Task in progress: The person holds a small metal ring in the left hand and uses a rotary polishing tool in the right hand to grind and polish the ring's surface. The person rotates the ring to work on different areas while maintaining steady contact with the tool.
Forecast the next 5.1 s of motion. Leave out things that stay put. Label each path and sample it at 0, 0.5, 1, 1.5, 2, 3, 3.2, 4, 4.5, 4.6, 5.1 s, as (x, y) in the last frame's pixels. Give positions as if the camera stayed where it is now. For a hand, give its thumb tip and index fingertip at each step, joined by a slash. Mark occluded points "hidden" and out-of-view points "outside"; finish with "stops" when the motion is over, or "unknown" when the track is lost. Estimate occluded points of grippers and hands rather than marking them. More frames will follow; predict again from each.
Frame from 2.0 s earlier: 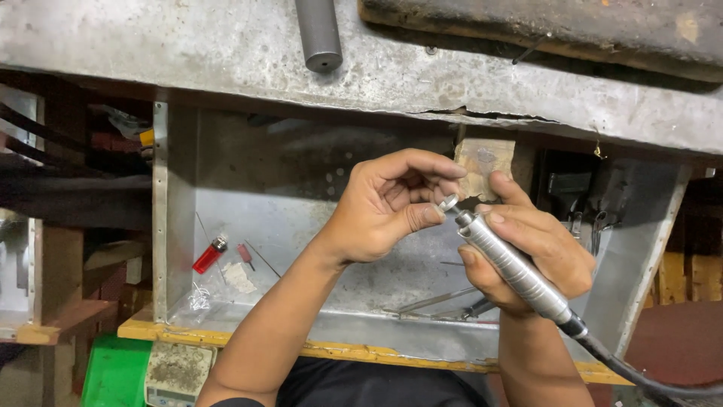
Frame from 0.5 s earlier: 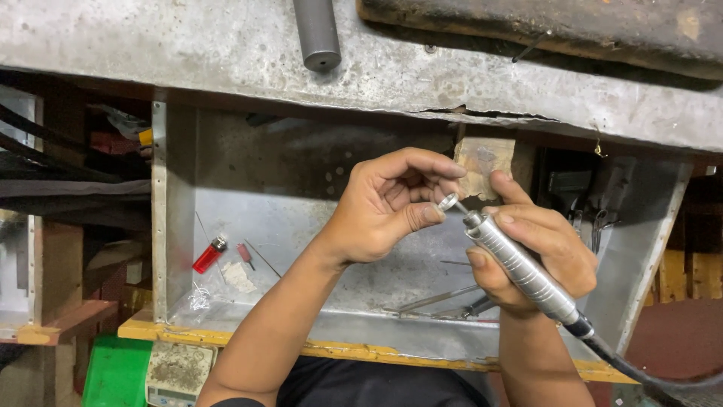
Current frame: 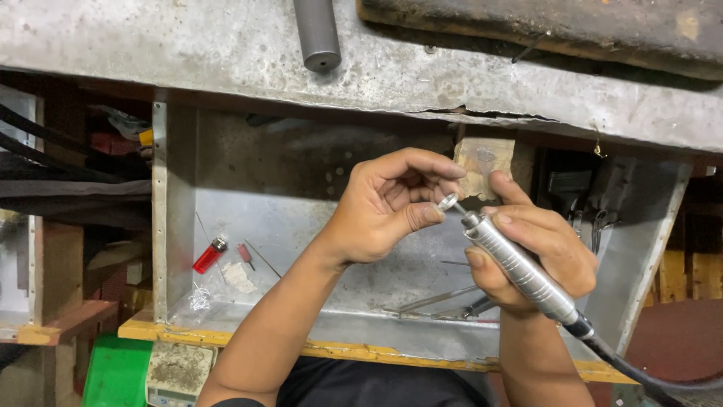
silver rotary polishing tool with black cable: (523, 271) (520, 270) (518, 270) (523, 268) (521, 267) (546, 270) (547, 269) (534, 271) (521, 269) stops
left hand: (448, 214)/(455, 171) (448, 214)/(454, 171) (447, 214)/(454, 171) (448, 213)/(453, 170) (448, 213)/(453, 172) (446, 213)/(442, 195) (441, 203)/(446, 186) (449, 213)/(457, 182) stops
right hand: (472, 253)/(502, 220) (469, 254)/(499, 221) (467, 253)/(496, 220) (471, 252)/(502, 219) (470, 249)/(501, 216) (504, 258)/(522, 221) (506, 257)/(525, 220) (489, 255)/(508, 222) (468, 250)/(495, 219) stops

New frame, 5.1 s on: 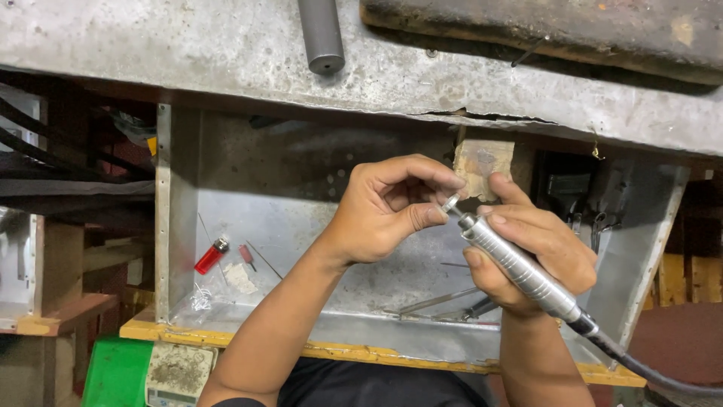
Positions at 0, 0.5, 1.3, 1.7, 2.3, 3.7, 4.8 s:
silver rotary polishing tool with black cable: (522, 269) (523, 268) (524, 270) (524, 269) (526, 267) (541, 267) (526, 265)
right hand: (469, 253)/(494, 220) (471, 252)/(497, 221) (472, 255)/(497, 221) (474, 255)/(495, 222) (477, 254)/(498, 221) (495, 254)/(512, 224) (475, 248)/(501, 215)

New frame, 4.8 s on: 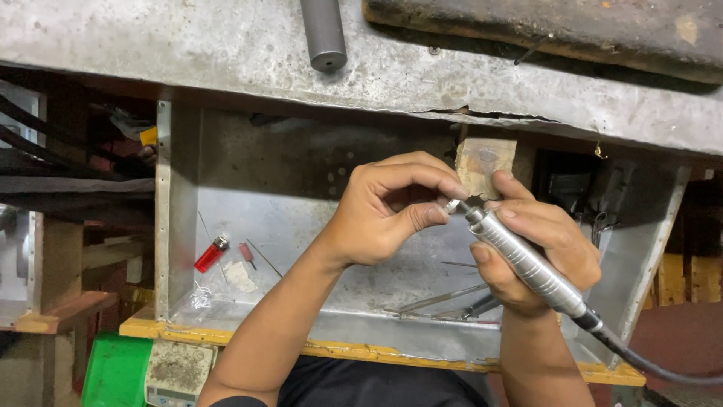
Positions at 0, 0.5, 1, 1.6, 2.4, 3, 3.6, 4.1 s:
silver rotary polishing tool with black cable: (529, 263) (531, 262) (535, 263) (553, 264) (533, 269) (531, 265) (527, 272) (538, 266)
left hand: (454, 213)/(462, 194) (453, 213)/(462, 196) (452, 211)/(463, 195) (449, 215)/(446, 197) (456, 218)/(461, 191) (458, 217)/(464, 198) (457, 217)/(462, 200) (451, 221)/(452, 211)
right hand: (477, 246)/(504, 213) (483, 248)/(506, 214) (487, 248)/(509, 214) (513, 255)/(525, 217) (486, 256)/(506, 221) (481, 248)/(507, 215) (474, 253)/(496, 223) (493, 256)/(513, 220)

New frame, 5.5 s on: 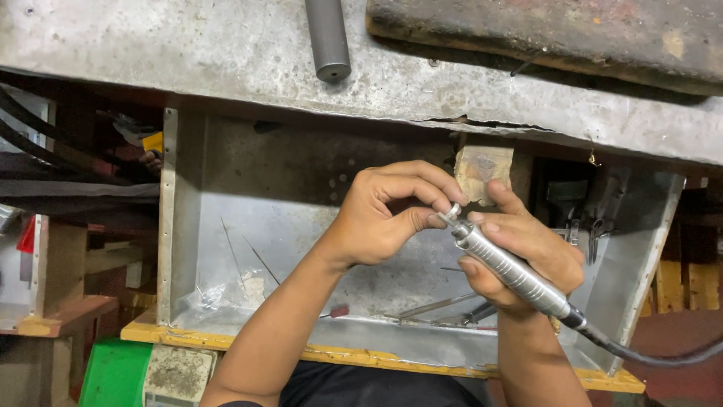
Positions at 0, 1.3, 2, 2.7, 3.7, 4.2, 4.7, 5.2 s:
right hand: (467, 259)/(487, 228) (483, 258)/(503, 223) (479, 254)/(502, 220) (473, 254)/(496, 223) (467, 258)/(496, 223) (462, 259)/(488, 228) (464, 261)/(486, 229) (473, 250)/(502, 222)

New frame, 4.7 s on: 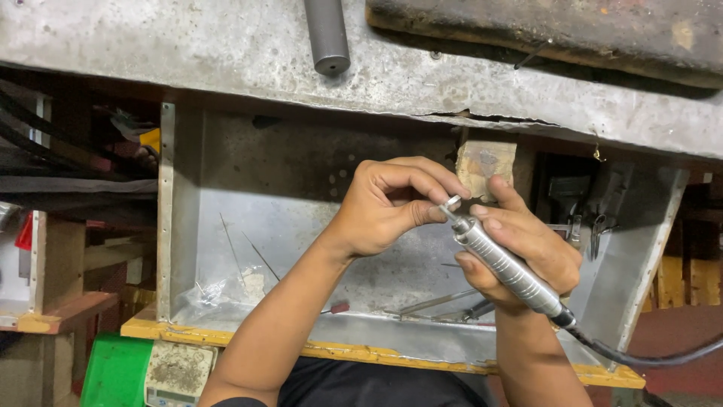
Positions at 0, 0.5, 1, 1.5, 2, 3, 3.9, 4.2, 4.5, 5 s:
silver rotary polishing tool with black cable: (509, 268) (520, 263) (518, 269) (526, 269) (539, 262) (528, 269) (528, 263) (524, 270) stops
right hand: (465, 258)/(488, 225) (474, 247)/(504, 218) (473, 255)/(498, 223) (479, 256)/(501, 224) (487, 248)/(506, 215) (474, 253)/(499, 225) (475, 246)/(507, 215) (469, 254)/(495, 224) stops

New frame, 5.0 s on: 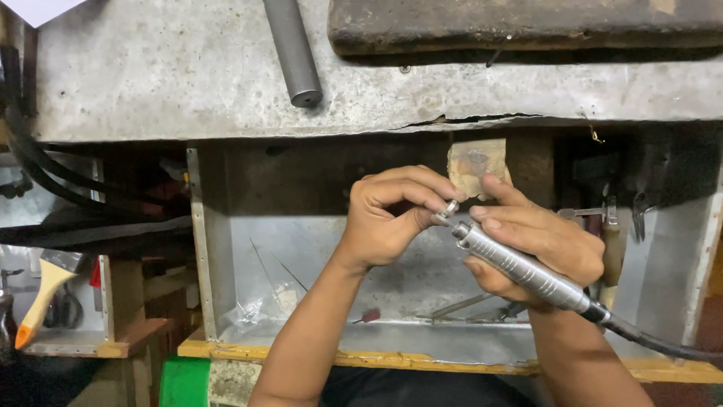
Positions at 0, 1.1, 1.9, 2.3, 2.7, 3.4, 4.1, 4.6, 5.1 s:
silver rotary polishing tool with black cable: (523, 267) (536, 258) (517, 267) (520, 264) (524, 261) (524, 269) (527, 268) (531, 263) (527, 267)
right hand: (465, 256)/(485, 224) (486, 250)/(509, 212) (463, 256)/(480, 227) (465, 253)/(485, 223) (468, 253)/(494, 218) (469, 260)/(489, 226) (470, 257)/(487, 228) (476, 250)/(495, 219) (471, 259)/(487, 226)

